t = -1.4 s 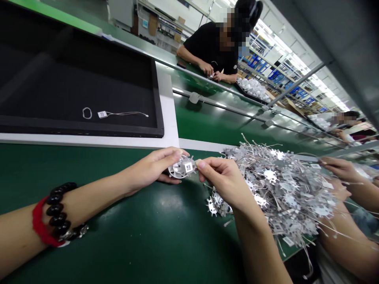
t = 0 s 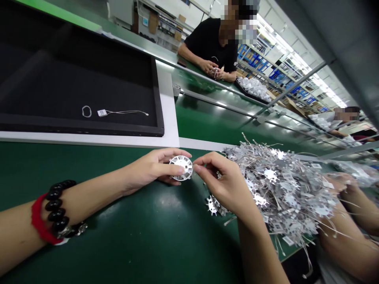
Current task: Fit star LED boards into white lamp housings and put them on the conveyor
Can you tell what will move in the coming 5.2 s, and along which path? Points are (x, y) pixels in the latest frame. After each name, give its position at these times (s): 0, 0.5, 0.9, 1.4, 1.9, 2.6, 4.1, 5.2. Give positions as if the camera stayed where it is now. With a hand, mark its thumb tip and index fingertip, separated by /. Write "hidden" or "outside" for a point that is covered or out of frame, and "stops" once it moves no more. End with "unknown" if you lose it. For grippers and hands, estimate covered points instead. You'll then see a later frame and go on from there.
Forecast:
white round lamp housing: (181, 169) (179, 170) (179, 170) (181, 171) (176, 168) (175, 175) stops
star LED board with wire: (181, 167) (178, 166) (179, 167) (179, 174) (176, 166) stops
left hand: (191, 169)/(191, 158) (187, 159)/(191, 158) (191, 180)/(193, 160) (189, 187)/(194, 168) (192, 177)/(188, 159) (189, 173)/(184, 163) (189, 166)/(183, 164) (191, 171)/(183, 161)
right hand: (196, 166)/(193, 169) (199, 165)/(191, 168) (199, 168)/(194, 174) (202, 174)/(198, 181) (195, 165)/(194, 173) (194, 171)/(190, 179) (197, 167)/(188, 170) (195, 165)/(190, 172)

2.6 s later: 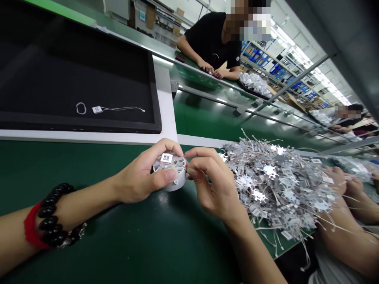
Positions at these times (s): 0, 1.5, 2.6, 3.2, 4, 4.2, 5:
star LED board with wire: (169, 162) (171, 161) (171, 160) (172, 160) (169, 154) stops
left hand: (185, 169)/(181, 160) (185, 162)/(180, 161) (187, 168)/(180, 158) (187, 166)/(182, 156) (178, 153)/(180, 157) (178, 159)/(182, 158) (174, 149)/(182, 151)
right hand: (191, 168)/(187, 176) (194, 163)/(185, 167) (192, 161)/(187, 168) (193, 166)/(190, 176) (176, 177)/(174, 151) (176, 176)/(174, 160) (176, 172)/(176, 159)

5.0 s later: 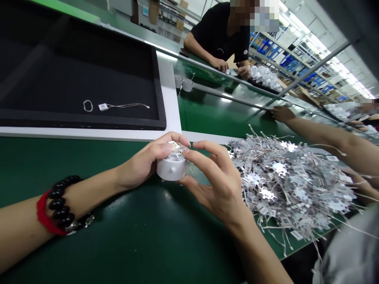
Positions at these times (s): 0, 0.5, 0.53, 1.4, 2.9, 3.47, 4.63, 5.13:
white round lamp housing: (172, 164) (176, 159) (176, 159) (185, 155) (183, 156) (190, 152) (198, 81) (198, 79)
star LED board with wire: (174, 151) (177, 151) (177, 151) (185, 155) (182, 156) (192, 148) (198, 78) hidden
left hand: (179, 145)/(187, 147) (184, 140)/(187, 148) (184, 141)/(187, 148) (193, 155)/(193, 140) (191, 156)/(189, 139) (182, 135)/(184, 138) unknown
right hand: (181, 168)/(182, 155) (190, 162)/(183, 154) (191, 162)/(184, 153) (181, 169)/(187, 140) (178, 168)/(183, 143) (186, 158)/(192, 145) (197, 79)/(201, 78) (179, 73)/(181, 74)

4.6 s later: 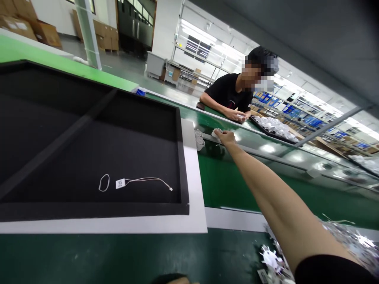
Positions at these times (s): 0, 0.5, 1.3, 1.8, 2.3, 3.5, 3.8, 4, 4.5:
white round lamp housing: (200, 144) (200, 144) (215, 167) (225, 196) (223, 202) outside outside outside outside
white round lamp housing: (198, 136) (198, 136) (205, 156) (209, 188) (208, 193) outside stops
right hand: (217, 133)/(220, 132) (200, 128)/(201, 128) (200, 158)/(200, 155) (214, 186)/(212, 180) (216, 198)/(218, 194) outside outside/(224, 265) outside/(215, 278) outside/(213, 281)

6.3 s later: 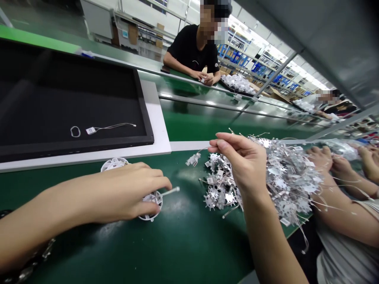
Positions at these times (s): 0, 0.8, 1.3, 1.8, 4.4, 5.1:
star LED board with wire: (193, 160) (169, 159) (171, 164) (171, 168) (175, 196) (182, 179)
left hand: (157, 205)/(169, 193) (171, 154)/(182, 151) (175, 160)/(184, 151) (174, 163)/(185, 158) unknown
right hand: (216, 141)/(215, 135) (210, 146)/(204, 134) (190, 161)/(186, 155) (179, 173)/(174, 174) (177, 197)/(194, 199) (186, 177)/(190, 186)

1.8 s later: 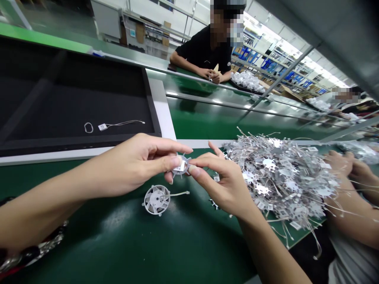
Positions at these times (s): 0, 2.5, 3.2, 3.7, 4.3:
white round lamp housing: (157, 200) hidden hidden hidden (156, 190)
star LED board with wire: (180, 165) (183, 192) (189, 176) (173, 174) (156, 189)
right hand: (188, 169)/(183, 171) (185, 194)/(201, 197) (194, 174)/(198, 183) (180, 174)/(179, 181) (163, 194)/(164, 186)

